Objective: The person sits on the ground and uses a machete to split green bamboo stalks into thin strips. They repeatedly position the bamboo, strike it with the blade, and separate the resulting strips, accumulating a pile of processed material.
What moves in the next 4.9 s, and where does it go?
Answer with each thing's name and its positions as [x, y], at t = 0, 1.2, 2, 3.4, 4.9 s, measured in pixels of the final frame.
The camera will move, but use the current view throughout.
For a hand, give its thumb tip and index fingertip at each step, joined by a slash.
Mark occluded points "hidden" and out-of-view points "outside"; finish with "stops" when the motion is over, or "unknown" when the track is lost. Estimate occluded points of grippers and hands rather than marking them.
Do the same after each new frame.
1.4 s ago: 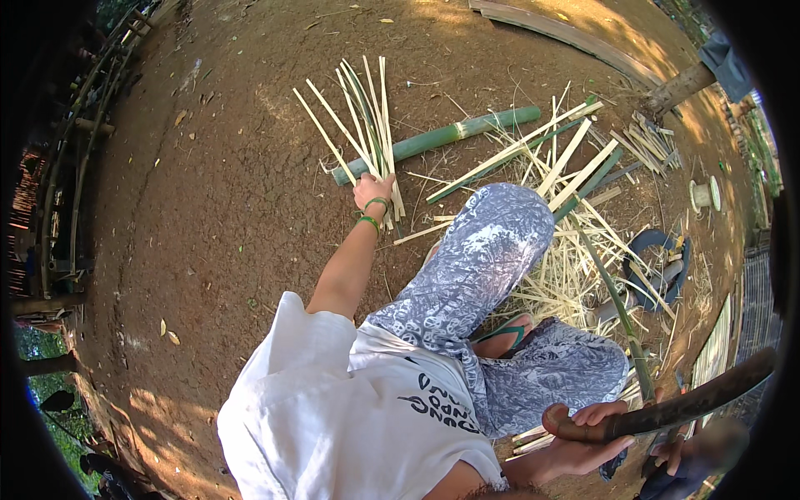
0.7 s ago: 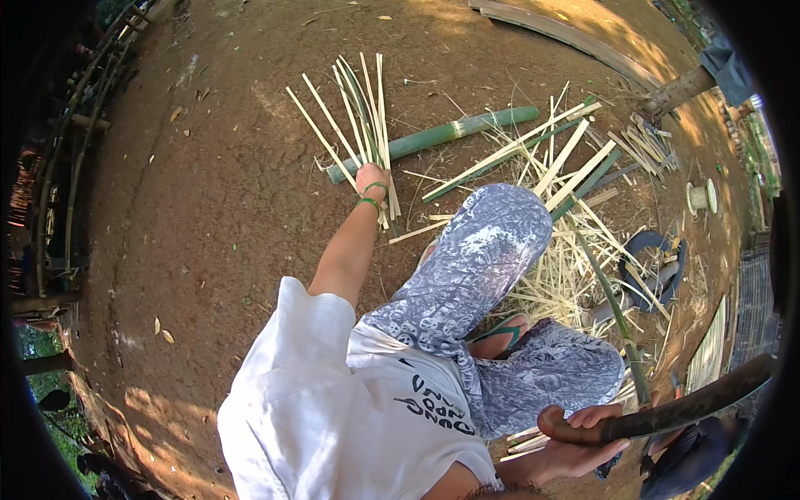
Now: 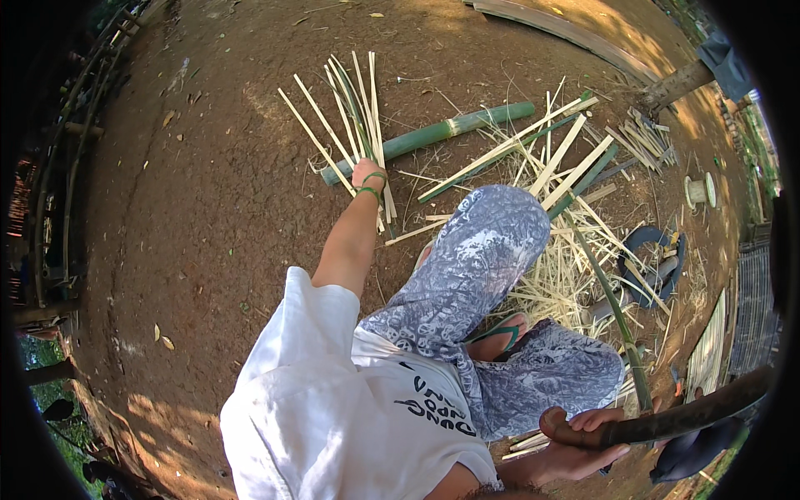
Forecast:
machete with wooden handle: [679, 420] [680, 425] [669, 423] [561, 400] [566, 387]
wide green bamboo slat: [611, 300] [612, 296] [615, 305] [543, 351] [550, 338]
thin green bamboo strip: [365, 129] [364, 131] [375, 96] [535, 339] [524, 349]
left hand: [378, 169]/[371, 172] [373, 156]/[366, 158] [384, 113]/[384, 114] [553, 306]/[550, 305] [546, 299]/[550, 313]
right hand: [632, 448]/[601, 424] [634, 449]/[605, 424] [620, 452]/[614, 412] [490, 439]/[516, 418] [487, 428]/[514, 415]

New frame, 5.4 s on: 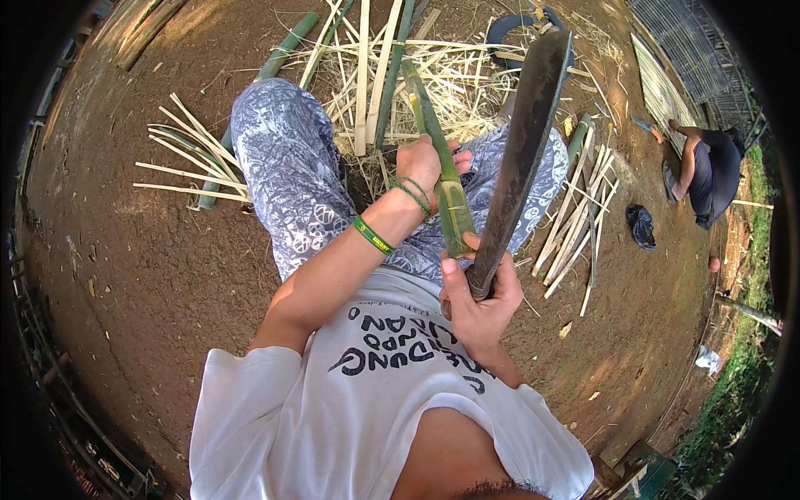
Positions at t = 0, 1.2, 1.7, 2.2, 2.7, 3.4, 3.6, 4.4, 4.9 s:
machete with wooden handle: [515, 175] [540, 184] [545, 184] [551, 187] [549, 187] [549, 151] [556, 149] [571, 159] [568, 162]
thin green bamboo strip: [436, 150] [442, 153] [443, 152] [445, 153] [444, 150] [445, 141] stops
left hand: [425, 134]/[450, 146] [443, 140]/[432, 134] [440, 135]/[441, 136] [440, 133]/[444, 136] [443, 137]/[437, 134] [437, 121]/[450, 124] [435, 120]/[453, 123] [446, 126]/[448, 124] [443, 126]/[445, 122]
right hand: [446, 264]/[465, 242] [465, 260]/[477, 234] [467, 256]/[480, 233] [468, 255]/[482, 234] [466, 256]/[479, 233] [473, 237]/[480, 208] [475, 232]/[482, 209] stops

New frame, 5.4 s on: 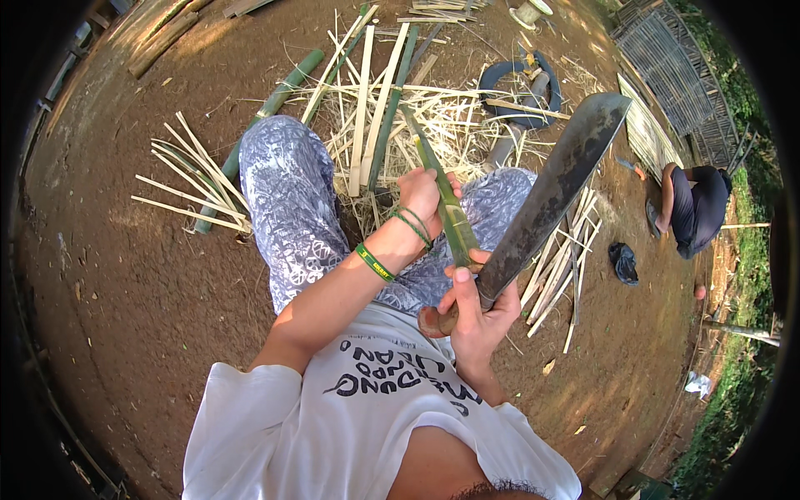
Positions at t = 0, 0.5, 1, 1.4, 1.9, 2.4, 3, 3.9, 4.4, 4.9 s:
machete with wooden handle: [545, 206] [548, 206] [538, 197] [492, 196] [472, 192] [473, 191] [417, 183] [453, 140] [423, 141] [420, 141]
wide green bamboo slat: [441, 182] [443, 184] [443, 187] [441, 184] [439, 184] [439, 184] [433, 184] [430, 169] [441, 168] [441, 168]
thin green bamboo strip: [438, 182] [439, 184] [438, 184] [438, 183] [435, 182] [436, 181] [429, 182] [427, 172] [426, 167] [424, 166]
left hand: [433, 171]/[441, 171] [432, 175]/[459, 186] [433, 178]/[453, 186] [436, 176]/[453, 185] [436, 174]/[453, 185] [436, 174]/[453, 184] [428, 172]/[442, 183] [433, 158]/[443, 164] [425, 152]/[442, 161] [423, 151]/[441, 158]
right hand: [460, 269]/[472, 254] [464, 268]/[474, 252] [475, 273]/[473, 248] [505, 289]/[488, 238] [490, 288]/[477, 240] [490, 287]/[476, 241] [452, 287]/[484, 235] [478, 255]/[467, 211] [455, 257]/[474, 206] [457, 255]/[473, 204]

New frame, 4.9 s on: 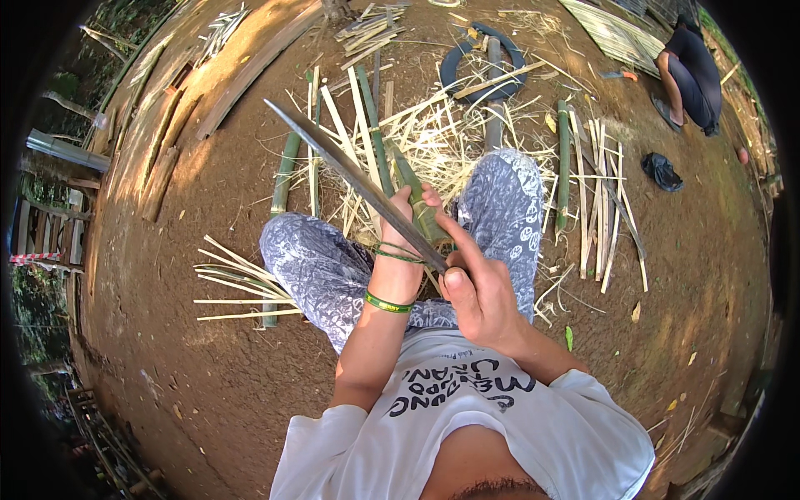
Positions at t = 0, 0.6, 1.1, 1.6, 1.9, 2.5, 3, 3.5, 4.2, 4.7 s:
machete with wooden handle: [371, 194] [417, 128] [459, 105] [422, 123] [383, 112] [404, 175] [369, 107] [338, 52] [346, 48] [340, 67]
wide green bamboo slat: [416, 196] [417, 173] [397, 171] [393, 175] [393, 169] [403, 179] [387, 139] [392, 131] [398, 121] [398, 129]
thin green bamboo strip: [412, 196] [357, 205] [218, 243] hidden hidden hidden hidden hidden hidden hidden
left hand: [405, 183]/[422, 183] [354, 179]/[363, 192] [245, 284]/[258, 292] [253, 259]/[236, 256] [304, 209]/[276, 112] [438, 61]/outside [283, 16]/outside [357, 124]/[349, 102] [410, 126]/[398, 125] [408, 139]/[400, 122]
right hand: [445, 271]/[447, 217] [483, 216]/[457, 184] [504, 193]/[468, 169] [474, 204]/[445, 172] [456, 203]/[437, 170] [431, 190]/[420, 167] [425, 142]/[412, 132] [407, 95]/[391, 98] [422, 98]/[405, 95] [419, 114]/[400, 110]

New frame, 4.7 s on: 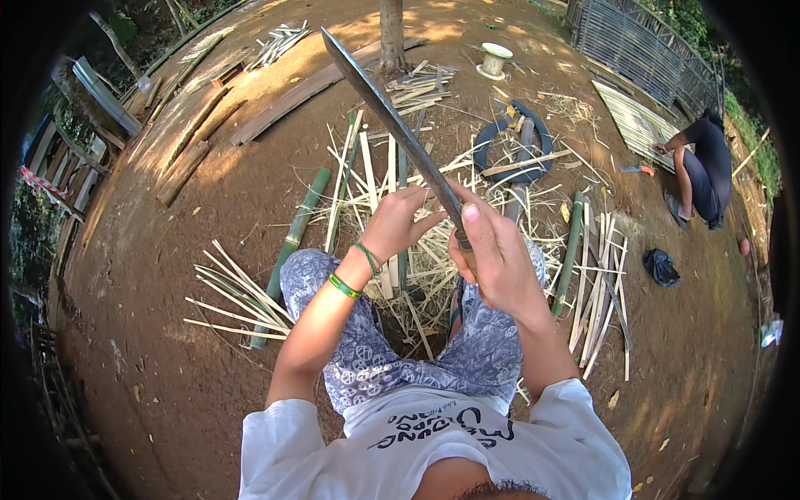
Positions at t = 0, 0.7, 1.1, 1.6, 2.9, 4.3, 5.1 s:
machete with wooden handle: [406, 140] [351, 110] [319, 95] [452, 177] [417, 135] [413, 186] [408, 166]
wide green bamboo slat: [438, 206] hidden hidden hidden [452, 156] [414, 121] [420, 101]
left hand: [440, 214]/[436, 196] [517, 152]/[558, 44] [501, 97]/[512, 23] [525, 49]/outside [427, 158]/[436, 144] [424, 81]/[422, 74] [429, 31]/[428, 24]
right hand: [467, 206]/[446, 192] [460, 228]/[449, 192] [460, 209]/[449, 193] [470, 186]/[458, 172] [452, 180]/[450, 231] [417, 204]/[424, 223] [423, 185]/[428, 209]

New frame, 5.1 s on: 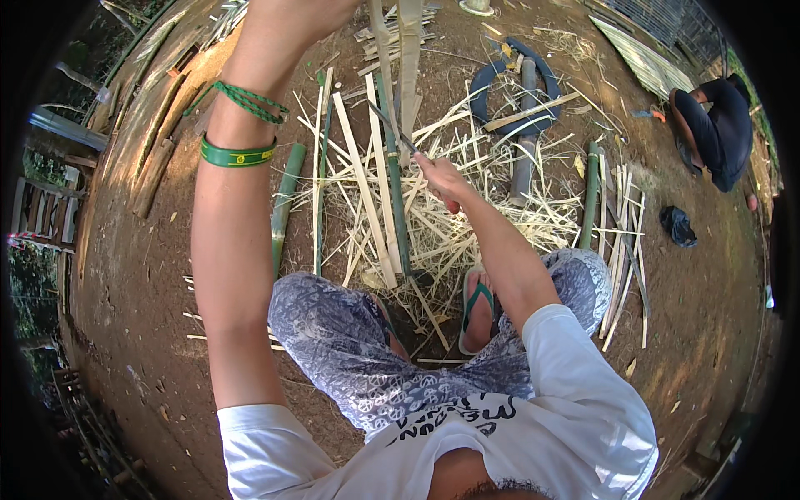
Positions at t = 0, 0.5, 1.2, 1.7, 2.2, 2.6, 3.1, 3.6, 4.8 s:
machete with wooden handle: [398, 134] [393, 138] [398, 142] [394, 178] [410, 213] [410, 214] [403, 193] [399, 185] [420, 239]
wide green bamboo slat: [409, 69] [379, 58] [383, 44] [373, 96] [362, 169] [359, 178] [361, 157] [373, 141] [377, 122]
right hand: [418, 155]/[427, 182] [408, 165]/[419, 182] [412, 160]/[427, 181] [421, 201]/[441, 225] [424, 238]/[440, 253] [425, 242]/[443, 259] [425, 218]/[440, 234] [421, 206]/[440, 224] [429, 254]/[444, 265]

